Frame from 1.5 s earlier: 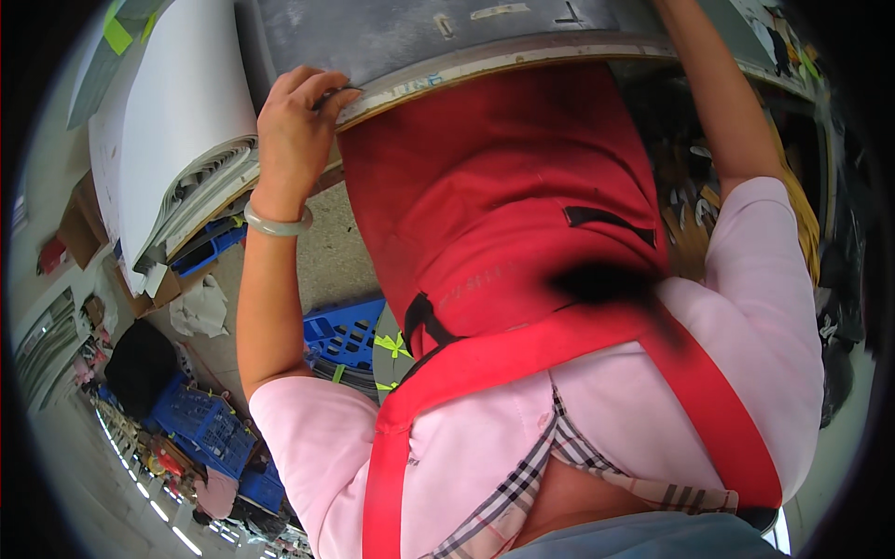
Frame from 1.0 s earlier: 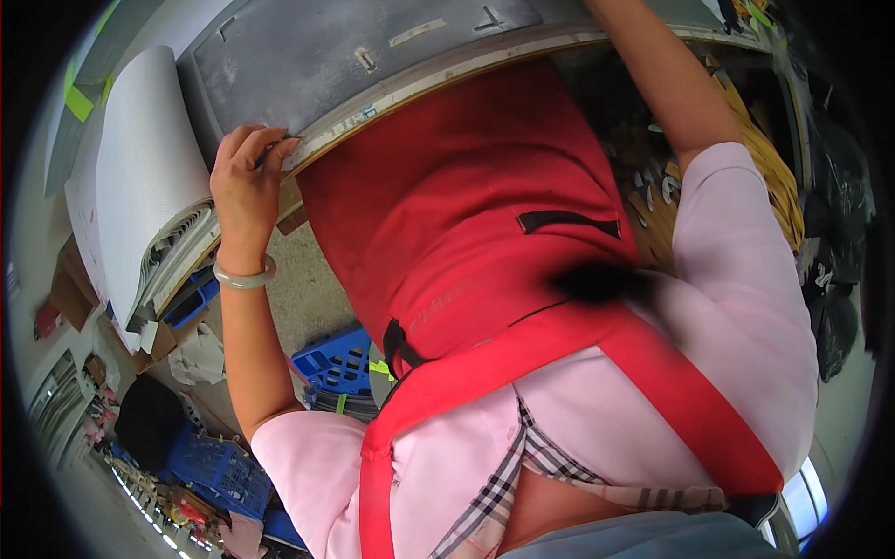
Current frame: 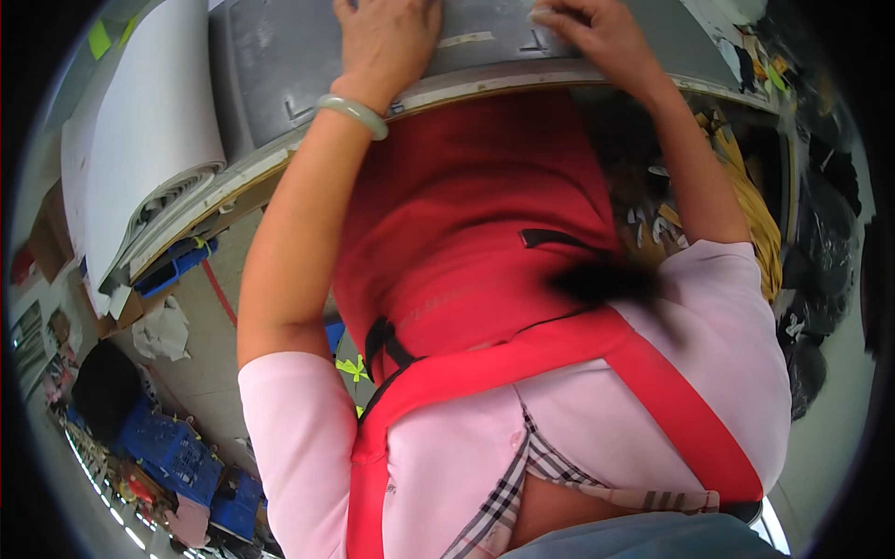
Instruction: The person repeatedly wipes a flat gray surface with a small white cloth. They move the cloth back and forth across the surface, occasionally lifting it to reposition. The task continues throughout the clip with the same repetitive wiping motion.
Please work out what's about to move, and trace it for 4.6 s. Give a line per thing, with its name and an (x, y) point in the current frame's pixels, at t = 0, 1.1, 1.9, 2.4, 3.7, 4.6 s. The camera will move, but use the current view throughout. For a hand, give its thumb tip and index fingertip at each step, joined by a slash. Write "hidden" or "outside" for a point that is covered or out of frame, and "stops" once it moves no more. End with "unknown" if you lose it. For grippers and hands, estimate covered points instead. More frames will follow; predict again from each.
small white chalk: (540, 15) outside outside hidden (305, 32) (332, 88)
left hand: (438, 1)/outside (439, 6)/outside (446, 9)/outside (453, 6)/outside (466, 8)/outside (471, 3)/outside
right hand: (543, 14)/(545, 20) outside outside outside (298, 25)/(312, 25) (339, 59)/(340, 26)

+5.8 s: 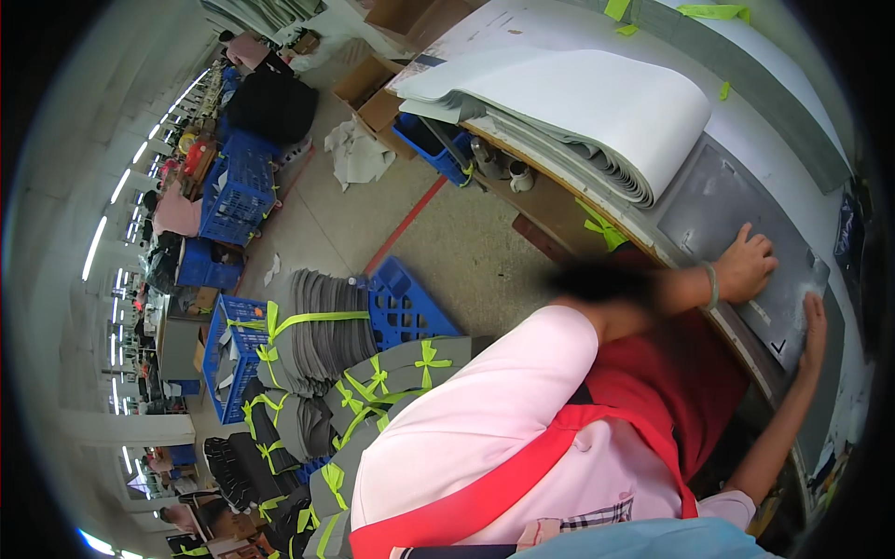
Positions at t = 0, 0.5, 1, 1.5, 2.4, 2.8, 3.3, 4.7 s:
gray slotted template: (745, 245) (787, 241) (785, 241) (756, 252) (791, 274) (794, 280) (736, 266) (720, 261)
small white chalk: (812, 292) (832, 308) (828, 308) (830, 326) (831, 360) (831, 362) hidden hidden
gray fabric sheet with white backing: (825, 377) (767, 350) (765, 345) (744, 318) (704, 251) (589, 81) (643, 121) (643, 121)
left hand: (767, 278)/(769, 266) (739, 333)/(750, 316) (736, 328)/(742, 316) (732, 307)/(738, 302) (779, 180)/(774, 184) (479, 22)/(464, 21) (670, 166)/(677, 153) (687, 257)/(690, 245)
right hand: (809, 297)/(807, 290) (831, 311)/(820, 298) (827, 312)/(817, 298) (821, 305)/(818, 293) (829, 360)/(825, 342) (831, 360)/(822, 339) (812, 300)/(809, 301) (804, 299)/(804, 310)

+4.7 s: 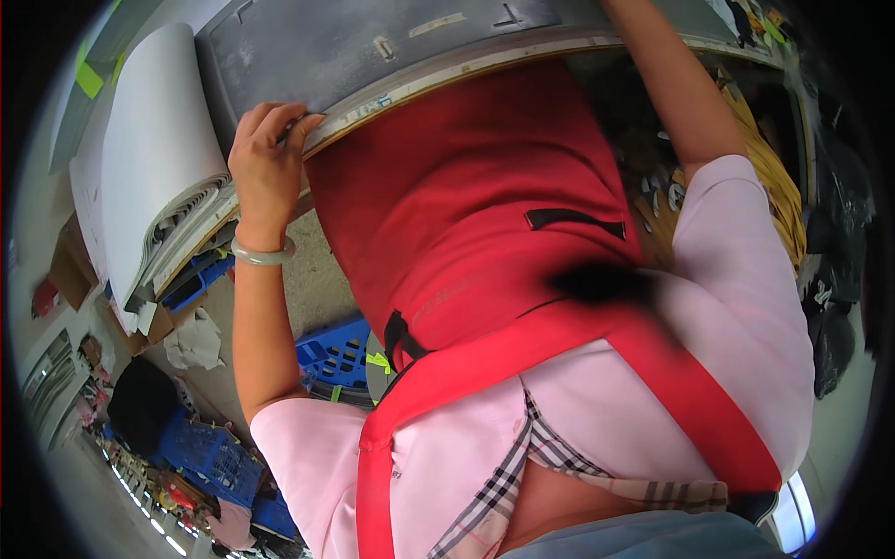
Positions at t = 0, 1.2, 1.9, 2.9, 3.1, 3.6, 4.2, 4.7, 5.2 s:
gray slotted template: (378, 35) (383, 16) stops
small white chalk: hidden (509, 13) (525, 7) outside outside outside outside (271, 4) (308, 76)
left hand: (314, 117)/(299, 108) (389, 4)/outside (390, 3)/outside (396, 12)/outside (400, 9)/outside (407, 7)/outside (411, 6)/outside (413, 4)/outside outside
right hand: outside (509, 14)/(512, 12) (522, 10)/(535, 12) outside outside outside outside outside/(272, 0) (303, 66)/(312, 26)

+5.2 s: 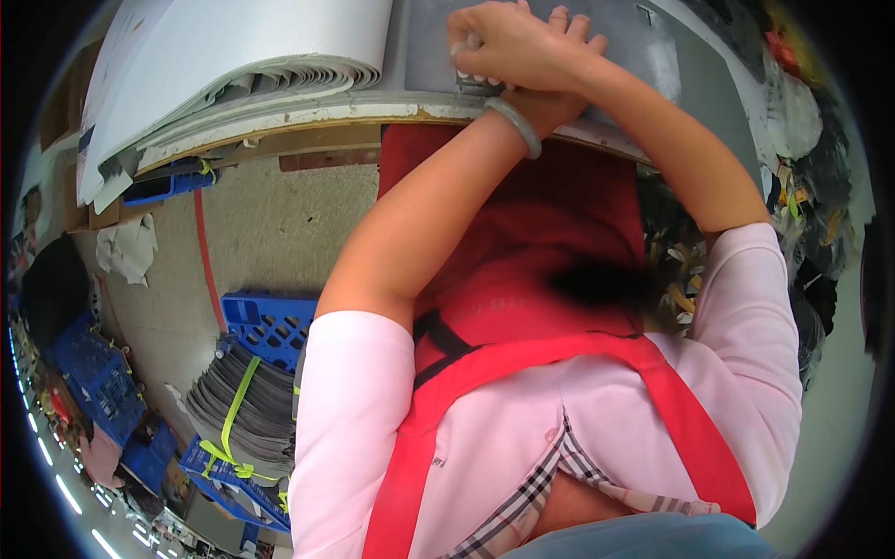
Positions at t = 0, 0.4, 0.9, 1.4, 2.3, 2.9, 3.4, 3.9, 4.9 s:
gray slotted template: (538, 49) (538, 49) (538, 49) (538, 49) outside (599, 8) (580, 36) (586, 37) (627, 44)
small white chalk: (463, 49) (470, 69) (534, 18) (650, 30) (692, 44) (692, 52) hidden hidden hidden
gray fabric sheet with white backing: (706, 98) (706, 98) (706, 98) (706, 98) (634, 100) (633, 118) (618, 109) (620, 111) (388, 65)
left hand: (597, 61)/(597, 37) (601, 62)/(599, 32) (603, 55)/(600, 21) (582, 56)/(573, 40) (605, 111)/(598, 96) (595, 117)/(586, 107) (572, 105)/(576, 103) (576, 109)/(581, 96) (593, 13)/(597, 2)
right hand: (470, 38)/(499, 12) (484, 66)/(489, 47) (538, 30)/(533, 20) (653, 28)/(648, 27) (699, 51)/(677, 38) (690, 49)/(666, 39) (692, 53)/(665, 34) (695, 55)/(674, 34) (741, 100)/(731, 85)

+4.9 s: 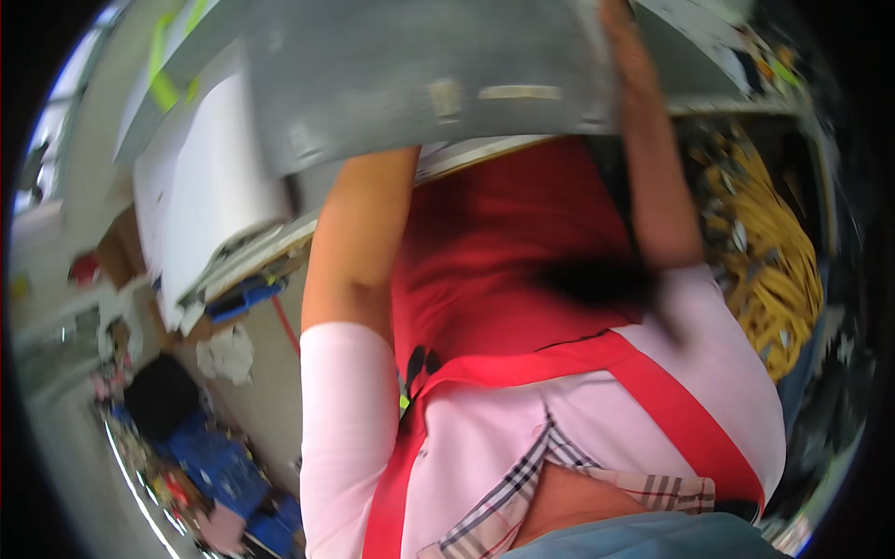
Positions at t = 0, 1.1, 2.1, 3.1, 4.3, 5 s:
gray slotted template: (434, 63) (439, 89) (420, 125) (420, 113) (435, 91) (435, 91)
small white chalk: hidden hidden hidden hidden (529, 102) (546, 88)
gray fabric sheet with white backing: (322, 182) (228, 173) stops
left hand: (438, 37)/(437, 24) (226, 199)/(220, 188) (359, 185)/(347, 176) (357, 183)/(345, 177) (440, 83)/(434, 67) (438, 83)/(430, 66)
right hand: (598, 2)/outside (538, 5)/(548, 12) (508, 18)/(524, 25) (505, 21)/(519, 26) (530, 107)/(537, 102) (538, 98)/(551, 97)

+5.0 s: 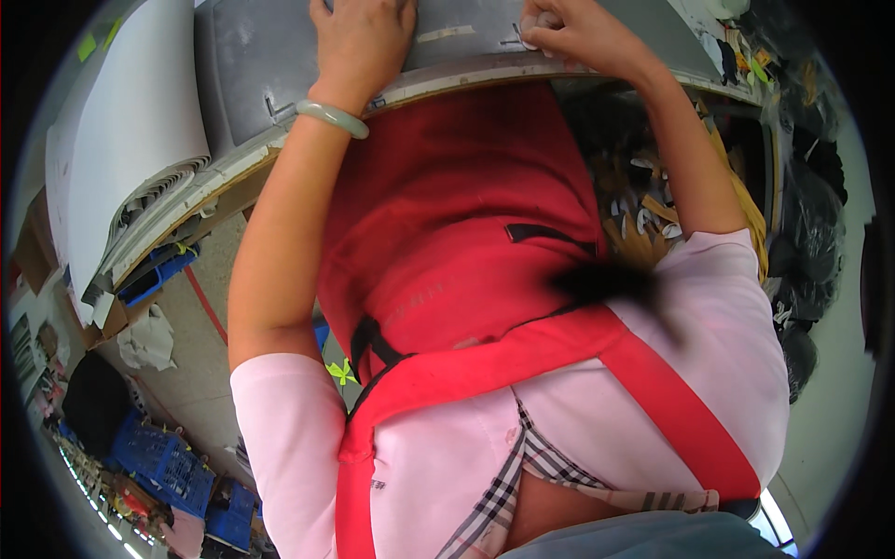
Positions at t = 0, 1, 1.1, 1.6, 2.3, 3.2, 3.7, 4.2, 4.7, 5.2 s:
gray slotted template: (413, 25) (413, 25) (413, 25) (413, 25) (413, 25) (413, 25) (413, 25) (413, 25) (413, 25) (399, 10)
small white chalk: (537, 25) outside outside outside hidden (298, 66) (306, 88) outside outside hidden
left hand: (411, 1)/outside (414, 10)/outside (418, 9)/outside (420, 8)/outside (431, 7)/outside outside outside outside (417, 1)/outside (494, 76)/(511, 51)
right hand: (528, 33)/(539, 36) outside outside outside outside (303, 73)/outside (310, 70)/(313, 42) outside outside outside

